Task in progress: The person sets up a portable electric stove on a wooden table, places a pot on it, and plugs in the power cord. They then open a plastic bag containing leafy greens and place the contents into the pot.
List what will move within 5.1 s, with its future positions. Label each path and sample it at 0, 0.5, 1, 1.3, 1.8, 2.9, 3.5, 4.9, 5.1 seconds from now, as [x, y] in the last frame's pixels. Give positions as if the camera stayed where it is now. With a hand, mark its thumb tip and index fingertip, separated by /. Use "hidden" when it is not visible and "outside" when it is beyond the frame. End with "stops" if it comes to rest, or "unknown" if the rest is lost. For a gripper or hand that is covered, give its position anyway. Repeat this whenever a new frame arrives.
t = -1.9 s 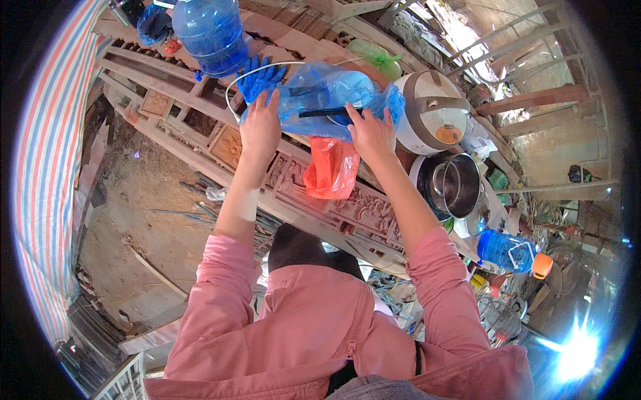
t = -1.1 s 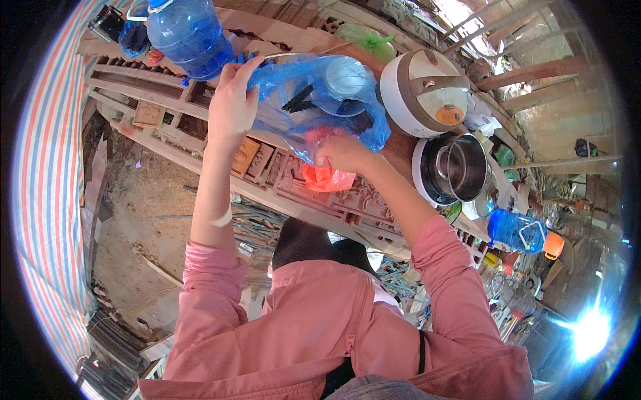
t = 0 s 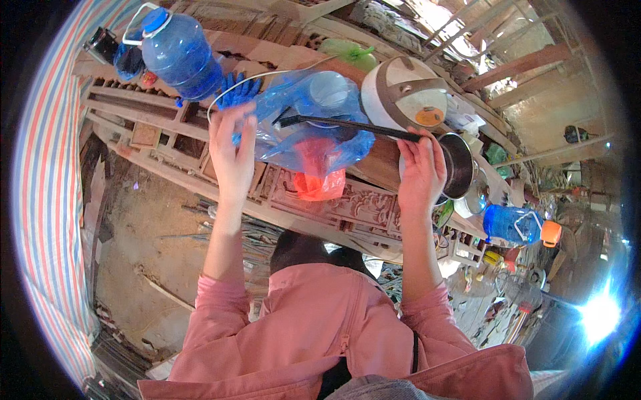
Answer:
pair of black chopsticks: [356, 126] [437, 210] [475, 240] [487, 276] [443, 375] [531, 331] [532, 228] [538, 206] [545, 238]
small clear bag of pink meat: hidden hidden hidden hidden hidden hidden hidden [499, 170] [463, 215]
left hand: [257, 125]/[254, 110] [382, 180]/[385, 163] [421, 268]/[424, 270] outside/[451, 397] [345, 398]/[355, 393] [417, 271]/[416, 265] [357, 270]/[362, 233] [383, 252]/[385, 230] [439, 232]/[448, 214]
right hand: [423, 142]/[419, 130] [465, 205]/[463, 190] [510, 255]/[486, 252] [523, 316]/[487, 298] [533, 382]/[508, 378] [504, 348]/[485, 343] [488, 197]/[490, 188] [508, 163]/[505, 165] [470, 205]/[467, 205]

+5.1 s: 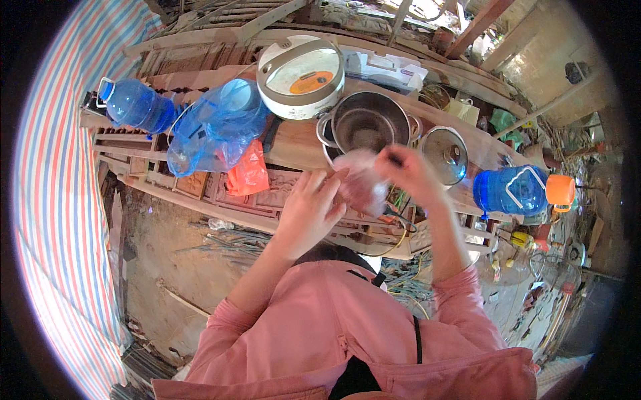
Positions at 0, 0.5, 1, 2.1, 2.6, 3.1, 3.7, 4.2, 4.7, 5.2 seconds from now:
pair of black chopsticks: [403, 170] [334, 217] [351, 220] [342, 217] [341, 222] [329, 224] [311, 257] [296, 263] [310, 268] [368, 279]
small clear bag of pink meat: [361, 180] [299, 184] [294, 140] stops
left hand: [334, 206]/[337, 182] [288, 181]/[287, 172] [286, 155]/[281, 149] [263, 230]/[261, 217] [264, 234]/[263, 221] [258, 238]/[260, 230] [339, 176]/[341, 180] [352, 167]/[357, 176] [349, 168]/[352, 176] [335, 173]/[335, 175]
right hand: [375, 165]/[378, 167] [318, 208]/[324, 205] [353, 188]/[363, 187] [349, 182]/[357, 183] [349, 189]/[357, 188] [339, 194]/[347, 193] [338, 255]/[337, 250] [329, 269]/[327, 264] [342, 271]/[339, 266] [397, 269]/[393, 265]

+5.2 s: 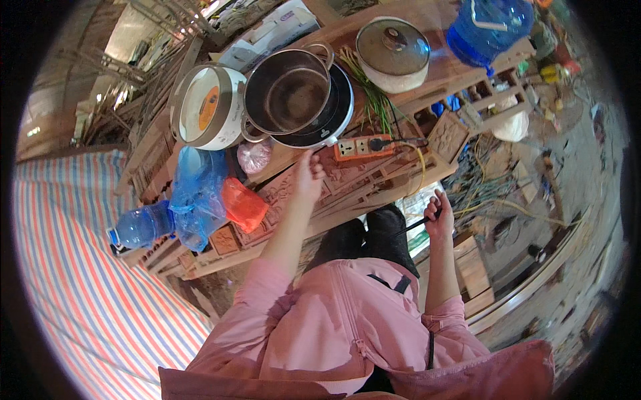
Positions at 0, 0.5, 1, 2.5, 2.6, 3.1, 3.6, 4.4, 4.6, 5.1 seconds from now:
pair of black chopsticks: [421, 221] [409, 139] [381, 166] [377, 176] [372, 181] [338, 111] [297, 123] [282, 88] stops
left hand: [307, 150]/[310, 152] [258, 135]/[257, 133] [285, 160]/[286, 160] [287, 275]/[289, 271] [288, 284]/[291, 280] [287, 286]/[289, 281] [284, 276]/[286, 273] [271, 239]/[274, 235] [274, 225]/[276, 221] [372, 221]/[371, 220]
right hand: [443, 191]/[436, 190] [395, 93]/[396, 96] [347, 136]/[350, 142] [349, 134]/[354, 136] [349, 130]/[352, 135] [339, 107]/[337, 110] [295, 141]/[299, 129] [406, 319]/[410, 319] [395, 320]/[396, 319] [443, 308]/[443, 306]

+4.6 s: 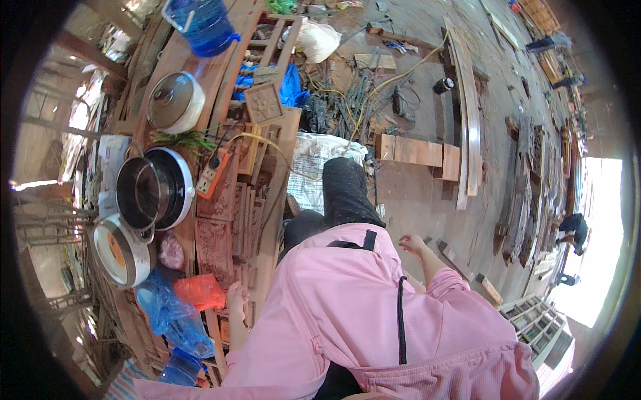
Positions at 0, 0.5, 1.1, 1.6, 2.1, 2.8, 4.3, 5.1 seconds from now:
left hand: [239, 285]/[240, 281] [277, 207]/[278, 208] [298, 158]/[299, 160] [322, 121]/[325, 127] outside/[301, 4] [319, 8]/[321, 13] unknown
right hand: [398, 245]/[399, 243] [417, 195]/[417, 195] [441, 176]/[437, 176] [528, 17]/[528, 18] [423, 47]/[421, 49] outside outside outside

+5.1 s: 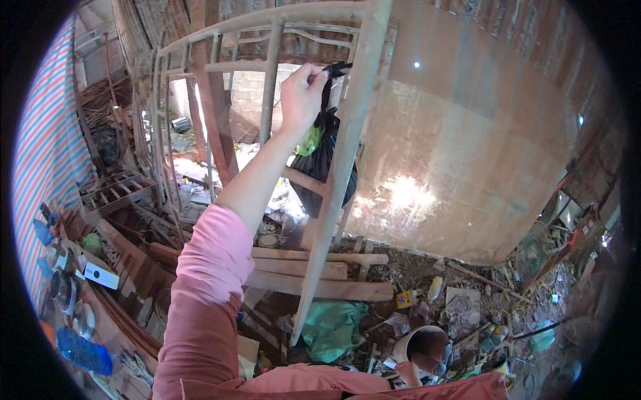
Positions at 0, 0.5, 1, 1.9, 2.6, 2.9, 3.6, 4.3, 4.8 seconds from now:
black plastic bag with greens: [324, 160] [329, 155] [307, 189] [370, 225] hidden hidden hidden outside outside
left hand: [326, 76]/[321, 78] [323, 64]/[326, 68] [325, 99]/[323, 104] [298, 128]/[301, 123] outside outside unknown
right hand: [395, 368]/[397, 369] [388, 366]/[388, 369] [387, 363]/[388, 366] [386, 205]/[388, 195] [350, 294]/[356, 290] [325, 306]/[332, 301] [288, 388]/[295, 378] outside outside

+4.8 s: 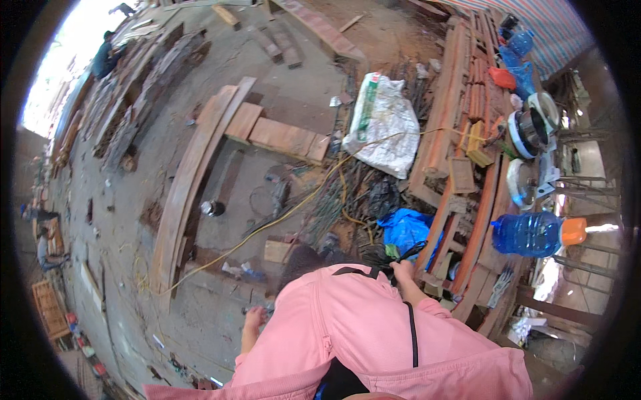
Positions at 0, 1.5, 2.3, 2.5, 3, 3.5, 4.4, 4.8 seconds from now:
black plastic bag with greens: [386, 260] [406, 144] [484, 84] [490, 81] [492, 76] [496, 77] [502, 68] [512, 68]
red plastic bag: [502, 78] [502, 78] [502, 78] [501, 81] [485, 58] [515, 52] [524, 55] [524, 55]
left hand: [261, 307]/[263, 307] [363, 27]/[362, 31] [478, 66]/[479, 69] [491, 86]/[491, 82] [477, 59]/[477, 65] [509, 50]/[509, 51] [508, 67]/[515, 73] [520, 58]/[523, 62]
right hand: [390, 265]/[397, 268] [394, 146]/[394, 156] [486, 85]/[493, 87] [491, 78]/[498, 80] [495, 72]/[501, 76] [496, 72]/[502, 75] [502, 63]/[507, 66] [512, 69]/[518, 73]

